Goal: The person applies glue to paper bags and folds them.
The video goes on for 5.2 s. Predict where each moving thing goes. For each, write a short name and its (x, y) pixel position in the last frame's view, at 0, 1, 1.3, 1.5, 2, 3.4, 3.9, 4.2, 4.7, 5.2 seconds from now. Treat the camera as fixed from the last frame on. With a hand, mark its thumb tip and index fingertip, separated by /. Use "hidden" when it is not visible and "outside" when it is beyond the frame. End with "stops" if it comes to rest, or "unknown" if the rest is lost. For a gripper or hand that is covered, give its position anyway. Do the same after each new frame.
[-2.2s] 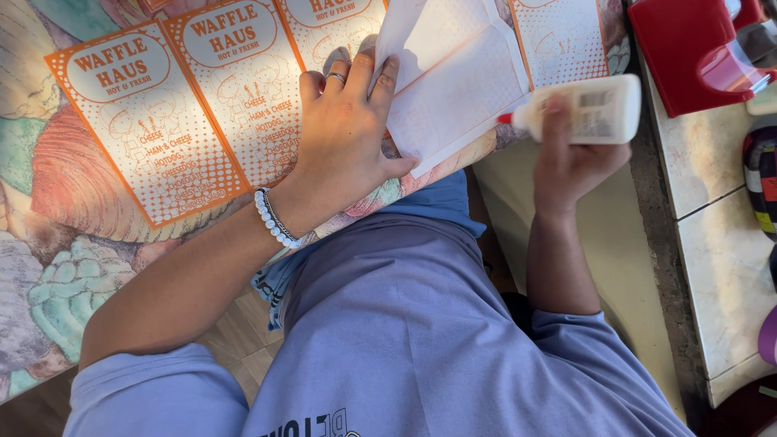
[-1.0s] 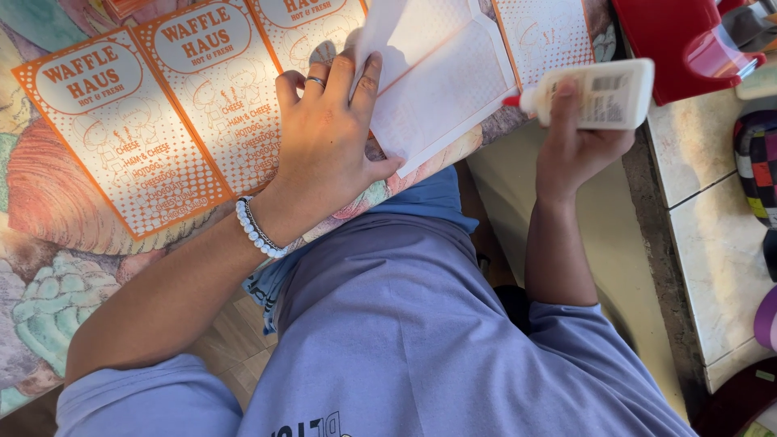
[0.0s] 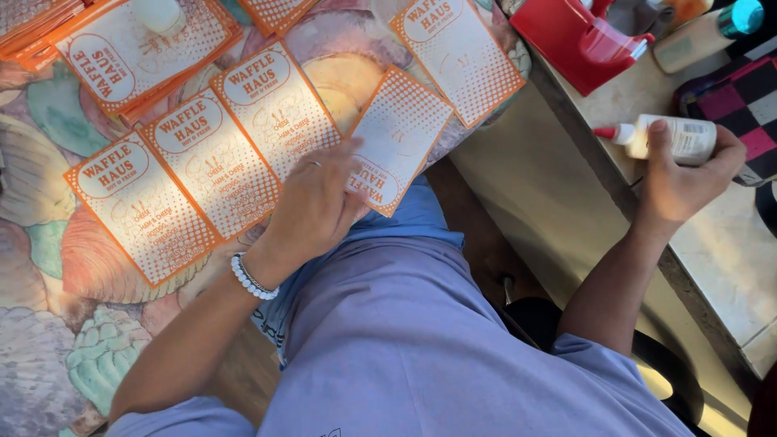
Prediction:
orange and white Waffle Haus paper bag: (396, 140) (384, 145) (394, 165) (391, 188) (380, 206) (337, 226) (340, 230) (342, 199) (349, 203) (370, 203)
left hand: (368, 192)/(358, 165) (396, 237)/(377, 185) (374, 188)/(329, 136) (379, 169)/(356, 135) (337, 196)/(331, 186) (289, 213)/(294, 215) (310, 226)/(302, 209) (285, 222)/(289, 219) (274, 227)/(274, 215) (293, 224)/(286, 213)
right hand: (660, 119)/(705, 132) (415, 158)/(474, 102) (421, 191)/(469, 116) (432, 205)/(462, 135) (402, 175)/(467, 90) (366, 186)/(371, 179) (331, 214)/(327, 146) (390, 187)/(379, 135) (404, 156)/(435, 82) (419, 148)/(461, 73)

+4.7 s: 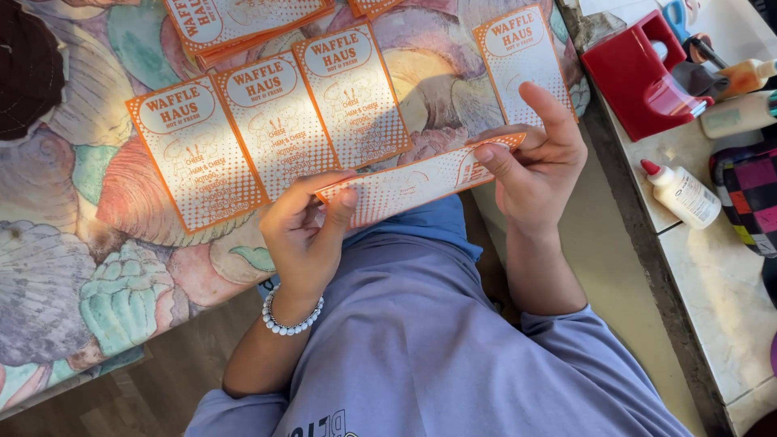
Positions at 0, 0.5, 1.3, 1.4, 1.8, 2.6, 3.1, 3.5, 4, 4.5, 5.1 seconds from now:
orange and white Waffle Haus paper bag: (415, 186) (435, 190) (436, 178) (435, 181) (427, 181) (435, 184) (491, 166) (536, 76) (526, 71) stops
orange and white Waffle Haus paper bag: (351, 97) (351, 97) (351, 97) (351, 97) (351, 97) (351, 97) (351, 97) (351, 97) (351, 97) (390, 86) (413, 85)
left hand: (347, 191)/(345, 181) (360, 193)/(356, 182) (371, 176)/(371, 153) (398, 192)/(399, 159) (415, 218)/(413, 174) (412, 221)/(395, 173) (436, 235)/(424, 187) (385, 174)/(384, 146) (368, 163)/(381, 159) (405, 151)/(390, 119) (381, 152)/(346, 112)
right hand: (478, 152)/(527, 90) (496, 148)/(558, 87) (476, 133)/(481, 116) (469, 136)/(471, 122) (409, 197)/(405, 156) (515, 169)/(516, 140) (513, 170)/(569, 117) (552, 53)/outside (503, 81)/(522, 51) (431, 114)/(453, 74) (454, 108)/(471, 57)

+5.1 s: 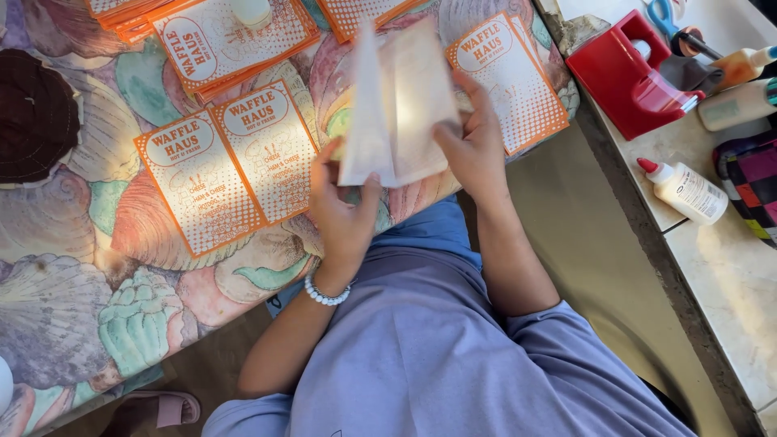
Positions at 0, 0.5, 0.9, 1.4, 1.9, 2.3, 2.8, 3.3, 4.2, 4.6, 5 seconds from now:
white glue bottle with red nozzle: (687, 192) (687, 192) (687, 192) (682, 189) (683, 190) (561, 178) (509, 171) (421, 174) (423, 176) (446, 169) (477, 147)
left hand: (371, 173)/(336, 137) (396, 144)/(403, 131) (384, 158)/(400, 135) (370, 162)/(391, 139) (370, 165)/(385, 140) (378, 172)/(392, 141) (379, 177)/(391, 143) (376, 188)/(390, 145) stops
right hand: (441, 125)/(454, 75) (444, 109)/(443, 39) (535, 102)/(548, 40) (692, 214)/(703, 166) (674, 198)/(703, 184) (582, 183)/(585, 166) (490, 179)/(511, 160) (400, 177)/(421, 157) (404, 172)/(425, 166) (424, 163)/(435, 170) (459, 137)/(468, 146)

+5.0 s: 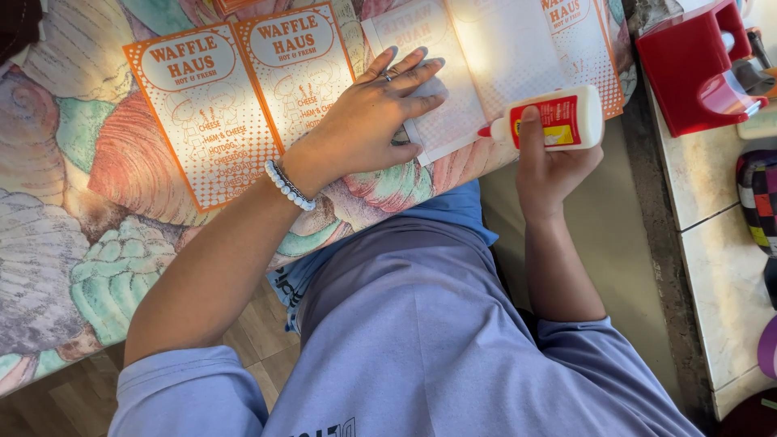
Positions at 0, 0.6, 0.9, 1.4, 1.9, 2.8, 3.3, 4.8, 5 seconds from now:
white glue bottle with red nozzle: (549, 121) (521, 138) (560, 122) (639, 144) (654, 148) (473, 158) (462, 168) (537, 120) (568, 96)
orange and white Waffle Haus paper bag: (466, 63) (466, 67) (462, 69) (479, 74) (491, 33) (442, 95) stops
left hand: (415, 149)/(443, 98) (411, 149)/(443, 97) (411, 147)/(442, 96) (464, 42)/outside (430, 6)/(420, 15) (400, 160)/(391, 109) (404, 170)/(389, 104) stops
right hand: (529, 107)/(533, 118) (507, 124)/(529, 118) (545, 106)/(548, 111) (635, 133)/(648, 119) (652, 137)/(652, 120) (449, 162)/(474, 135) (440, 162)/(464, 141) (521, 109)/(550, 95) (549, 84)/(576, 77)

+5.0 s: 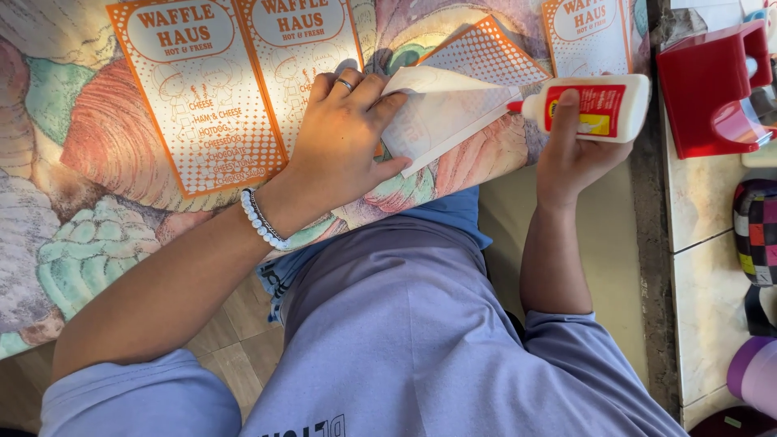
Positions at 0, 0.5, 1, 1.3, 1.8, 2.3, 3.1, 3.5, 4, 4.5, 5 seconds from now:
white glue bottle with red nozzle: (586, 108) (597, 104) (587, 113) (526, 145) (614, 90) (718, 197) (703, 215) (728, 228) stops
orange and white Waffle Haus paper bag: (456, 95) (458, 94) (459, 94) (458, 96) (457, 94) (466, 103) (470, 103) (459, 104) (509, 96) (526, 146) (516, 198)
left hand: (407, 167)/(401, 94) (408, 167)/(400, 95) (408, 166)/(401, 94) (407, 167)/(401, 94) (406, 165)/(400, 94) (411, 164)/(398, 123) (476, 71)/outside (467, 73)/outside (479, 66)/(470, 69) (488, 130)/(482, 119) (497, 149)/(494, 145)
right hand: (568, 93)/(596, 89) (583, 89)/(618, 81) (573, 100)/(607, 91) (513, 135)/(541, 117) (613, 75)/(632, 75) (715, 183)/(771, 187) (717, 198)/(733, 238) (738, 185)/(768, 197) (560, 92)/(678, 40) (550, 145)/(713, 77) (577, 148)/(769, 112)

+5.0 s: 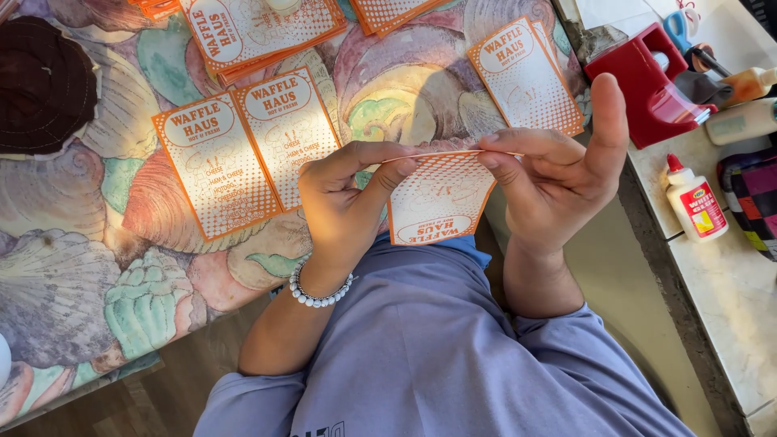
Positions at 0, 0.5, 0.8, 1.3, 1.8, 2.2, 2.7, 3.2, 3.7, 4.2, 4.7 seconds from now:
orange and white Waffle Haus paper bag: (439, 194) (424, 181) (418, 163) (432, 157) (471, 190) (496, 187) (482, 187) (432, 180) (422, 185) (427, 181) (449, 179)
left hand: (410, 157)/(408, 155) (397, 147)/(395, 148) (394, 149)/(391, 146) (365, 146)/(362, 156) (427, 183)/(423, 182) (412, 181)/(408, 175) (390, 173)/(387, 171) (379, 169)/(367, 161) (417, 226)/(408, 179) (404, 235)/(392, 187) (440, 234)/(418, 195)
right hand: (487, 148)/(614, 90) (438, 154)/(470, 106) (426, 136)/(437, 137) (458, 174)/(504, 89) (500, 189)/(523, 124) (582, 171)/(673, 118) (583, 162)/(677, 109) (475, 118)/(480, 99) (413, 187)/(402, 150) (471, 146)/(464, 113) (486, 206)/(530, 168)

